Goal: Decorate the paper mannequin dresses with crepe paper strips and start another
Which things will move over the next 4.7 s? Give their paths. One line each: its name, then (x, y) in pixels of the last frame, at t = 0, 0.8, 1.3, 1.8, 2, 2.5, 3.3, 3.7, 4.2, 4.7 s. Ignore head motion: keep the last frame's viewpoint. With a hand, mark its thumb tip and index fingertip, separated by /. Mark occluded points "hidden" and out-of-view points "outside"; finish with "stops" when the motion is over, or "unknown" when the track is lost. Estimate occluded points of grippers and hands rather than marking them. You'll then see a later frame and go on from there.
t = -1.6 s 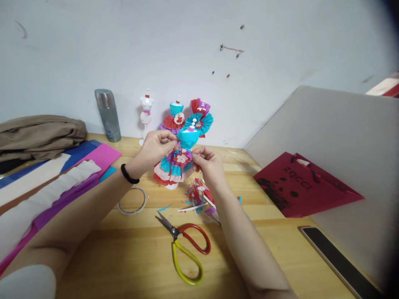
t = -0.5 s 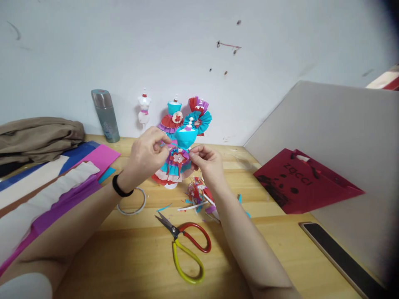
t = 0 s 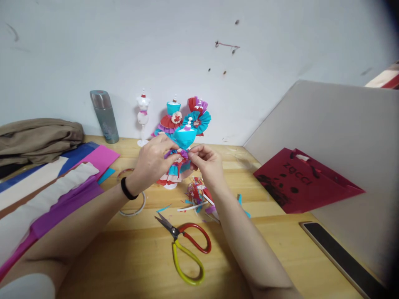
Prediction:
left hand: (177, 153)/(179, 153) (177, 153)/(179, 157) (171, 146)/(172, 145) (168, 153)/(167, 156) (168, 156)/(166, 159) (168, 158)/(162, 162) (167, 166)/(157, 168) (153, 170)/(146, 174) (169, 157)/(173, 158) (167, 157)/(169, 156)
right hand: (187, 153)/(190, 155) (188, 154)/(187, 155) (187, 155)/(186, 156) (185, 154)/(187, 156) (184, 155)/(185, 158) (182, 161)/(186, 162) (178, 167)/(184, 170) (186, 177)/(187, 180) (186, 165)/(188, 169) (184, 166)/(189, 170)

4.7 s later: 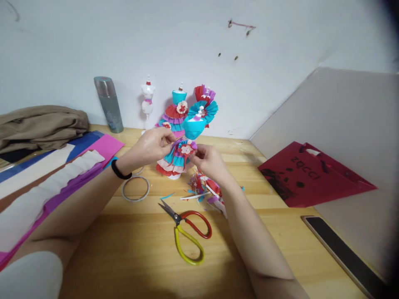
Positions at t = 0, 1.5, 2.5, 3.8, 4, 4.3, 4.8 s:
left hand: (171, 146)/(173, 145) (181, 142)/(175, 145) (181, 141)/(177, 143) (168, 138)/(156, 150) (175, 127)/(152, 152) (170, 134)/(156, 170) (186, 162)/(164, 189)
right hand: (188, 156)/(193, 160) (194, 158)/(194, 161) (186, 164)/(185, 168) (209, 165)/(209, 173) (210, 167)/(209, 176) (206, 171)/(200, 170) (216, 171)/(212, 172)

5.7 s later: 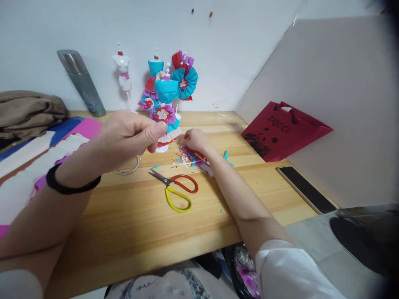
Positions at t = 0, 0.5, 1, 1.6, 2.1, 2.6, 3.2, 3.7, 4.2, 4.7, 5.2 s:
narrow turquoise crepe paper strip: hidden (199, 134) (189, 140) (177, 141) (195, 138) (198, 150) (198, 161) stops
wider turquoise crepe paper strip: hidden hidden hidden hidden hidden hidden hidden hidden hidden (193, 144) (177, 149)
left hand: (165, 128)/(148, 153) (183, 151)/(179, 157) (194, 147)/(190, 154) (171, 162)/(168, 169) (171, 164)/(167, 174) (194, 157)/(189, 164) (195, 177)/(191, 182) (193, 176)/(191, 180) (192, 176)/(188, 180) (187, 153)/(186, 144) (172, 151)/(170, 150)
right hand: (185, 141)/(185, 142) (200, 128)/(201, 130) (186, 132)/(193, 132) (180, 119)/(191, 123) (192, 113)/(201, 119) (197, 139)/(202, 139) (220, 148)/(228, 149) (221, 151)/(229, 152) (225, 147)/(229, 147) (189, 137)/(197, 136) (172, 145)/(186, 144)

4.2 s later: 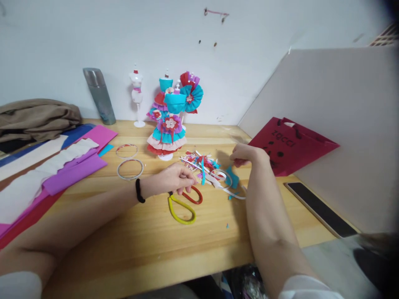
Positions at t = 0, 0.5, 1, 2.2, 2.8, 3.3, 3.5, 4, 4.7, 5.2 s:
scissors with red and yellow handles: (178, 199) (178, 199) (178, 199) (181, 197) (179, 149) (177, 152) (176, 151) (175, 178) (175, 181) (168, 182)
wider turquoise crepe paper strip: hidden (199, 151) (184, 154) (145, 160) (167, 168) (171, 170) (164, 171) (158, 166) (160, 172) (146, 152)
left hand: (197, 185)/(193, 189) (192, 161)/(192, 152) (178, 158)/(176, 157) (146, 154)/(145, 157) (175, 160)/(169, 164) (177, 180)/(171, 184) (171, 178)/(170, 180) (161, 165)/(159, 166) (165, 176)/(162, 167) (153, 157)/(146, 148)
right hand: (230, 160)/(233, 159) (196, 144)/(203, 144) (181, 150)/(193, 151) (187, 205)/(180, 193) (162, 153)/(177, 145) (159, 155)/(173, 147) (163, 151)/(173, 148) (162, 184)/(173, 174) (163, 185)/(172, 175) (166, 189)/(166, 178)

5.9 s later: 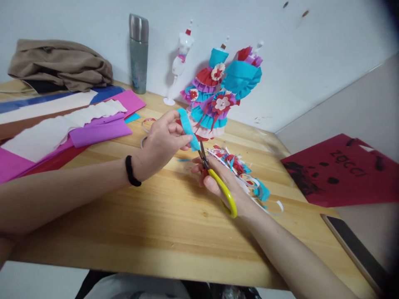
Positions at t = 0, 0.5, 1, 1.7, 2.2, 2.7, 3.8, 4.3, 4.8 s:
wider turquoise crepe paper strip: (188, 128) (186, 129) (186, 127) (183, 130) (183, 129) (183, 130) (186, 132) (186, 134) (188, 137)
left hand: (192, 137)/(190, 122) (191, 138)/(188, 126) (190, 135)/(186, 125) (188, 137)/(184, 126) (189, 139)/(186, 126) (187, 140)/(185, 128) (189, 144)/(189, 130) unknown
right hand: (202, 177)/(193, 167) (197, 174)/(192, 170) (202, 172)/(193, 170) (192, 170)/(193, 172) (191, 170)/(194, 174) (191, 170)/(195, 175) (195, 171)/(200, 178) (194, 170)/(201, 177) (191, 169)/(202, 178)

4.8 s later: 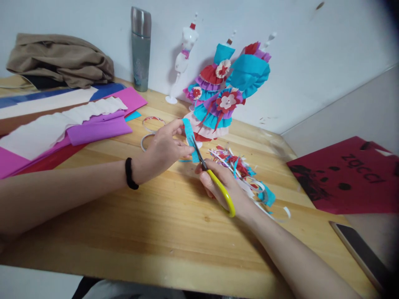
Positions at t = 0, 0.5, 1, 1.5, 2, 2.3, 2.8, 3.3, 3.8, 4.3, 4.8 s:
left hand: (193, 150)/(191, 134) (193, 149)/(193, 135) (191, 145)/(191, 135) (193, 146)/(193, 137) (194, 150)/(192, 139) (195, 149)/(191, 140) (195, 150)/(194, 140) (193, 148)/(191, 140) (194, 147)/(192, 139) (194, 150)/(190, 142) (195, 149)/(193, 141)
right hand: (193, 171)/(204, 181) (190, 172)/(200, 181) (191, 172)/(201, 181) (201, 175)/(204, 181) (201, 175)/(204, 180) (200, 174)/(204, 181) (196, 170)/(205, 182) (191, 172)/(203, 182) (195, 175)/(207, 182) stops

